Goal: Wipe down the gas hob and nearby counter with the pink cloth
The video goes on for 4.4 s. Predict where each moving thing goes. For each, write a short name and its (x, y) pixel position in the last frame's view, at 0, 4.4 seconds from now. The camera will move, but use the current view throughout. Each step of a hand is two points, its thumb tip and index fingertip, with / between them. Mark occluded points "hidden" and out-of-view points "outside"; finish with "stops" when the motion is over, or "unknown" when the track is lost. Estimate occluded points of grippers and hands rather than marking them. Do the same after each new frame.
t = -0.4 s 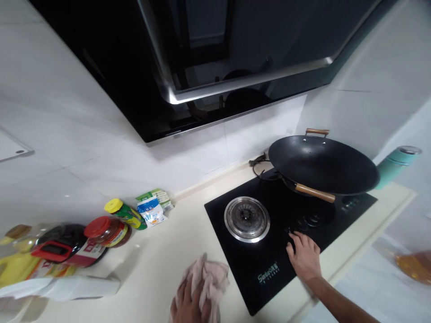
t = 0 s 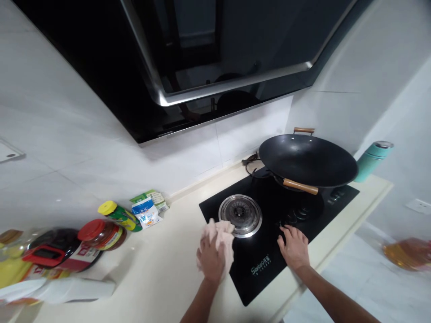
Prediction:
pink cloth: (217, 245) (275, 212)
right hand: (282, 236)/(280, 229) (271, 218)/(265, 210)

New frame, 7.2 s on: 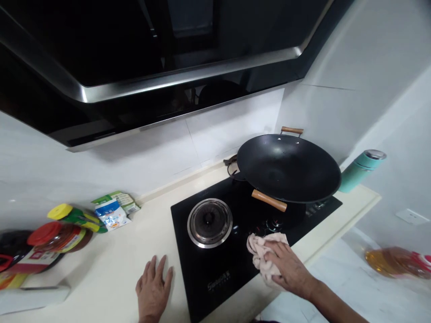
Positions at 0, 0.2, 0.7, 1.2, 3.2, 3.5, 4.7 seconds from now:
pink cloth: (268, 256) (279, 258) (276, 242) (298, 227) (246, 202) (242, 205) (212, 277)
right hand: (276, 278)/(264, 264) (286, 274)/(274, 258) (275, 260)/(267, 248) (292, 231)/(287, 221) (238, 210)/(237, 197) (230, 211)/(230, 200) (199, 316)/(195, 285)

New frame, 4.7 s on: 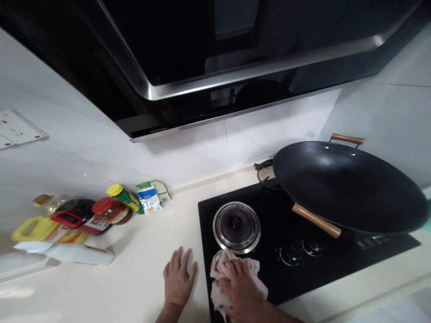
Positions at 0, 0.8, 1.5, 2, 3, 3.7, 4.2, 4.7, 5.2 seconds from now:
pink cloth: (234, 282) (206, 219) (203, 236) (221, 290) (209, 262) (234, 194) (263, 207) (262, 249) (216, 258)
left hand: (191, 263)/(189, 250) (191, 268)/(190, 253) (186, 267)/(186, 252) (188, 264)/(186, 252) (181, 271)/(186, 254) (185, 267)/(186, 253) (186, 263)/(186, 251) stops
right hand: (219, 317)/(216, 284) (200, 214)/(197, 204) (193, 246)/(192, 233) (217, 284)/(208, 268) (204, 281)/(197, 268) (228, 198)/(227, 192) (256, 209)/(255, 203) (252, 263)/(248, 248) (205, 276)/(204, 261)

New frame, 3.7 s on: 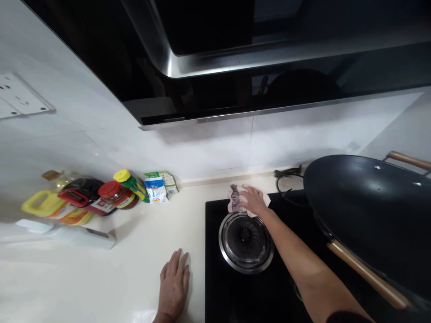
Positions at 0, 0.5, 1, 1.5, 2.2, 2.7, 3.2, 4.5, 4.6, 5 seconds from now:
pink cloth: (247, 200) (280, 222) (273, 272) (219, 270) (266, 278) (281, 233) (231, 211) (286, 248) (285, 251) (263, 300)
right hand: (240, 203)/(239, 195) (271, 223)/(270, 214) (259, 284)/(256, 265) (205, 289)/(206, 270) (263, 290)/(253, 271) (273, 232)/(266, 222) (221, 217)/(222, 209) (275, 245)/(272, 234) (273, 252)/(272, 240) (267, 322)/(252, 303)

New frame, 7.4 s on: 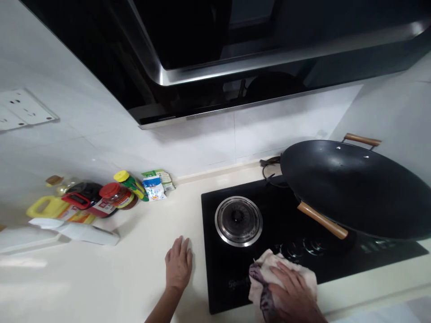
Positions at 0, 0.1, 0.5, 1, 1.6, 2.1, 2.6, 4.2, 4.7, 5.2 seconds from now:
pink cloth: (280, 284) (283, 285) (228, 292) (280, 288) (226, 301) (204, 259) (205, 265) (194, 220) (199, 256) (197, 238)
left hand: (187, 251)/(188, 240) (187, 251)/(187, 240) (187, 250)/(188, 239) (186, 264)/(188, 250) (182, 278)/(185, 260) (179, 278)/(183, 261) (206, 281)/(202, 257) (210, 225)/(205, 216) (209, 263)/(210, 247) unknown
right hand: (270, 299)/(265, 287) (270, 298)/(264, 286) (216, 316)/(214, 302) (270, 300)/(265, 280) outside/(209, 303) (188, 269)/(193, 254) (250, 246)/(256, 236) stops

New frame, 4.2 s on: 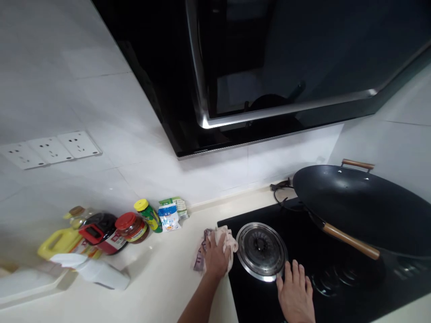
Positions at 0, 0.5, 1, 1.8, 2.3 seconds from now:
pink cloth: (215, 249) (226, 295) (220, 272) (214, 244) hidden
left hand: (233, 255)/(227, 245) (238, 304)/(237, 282) unknown

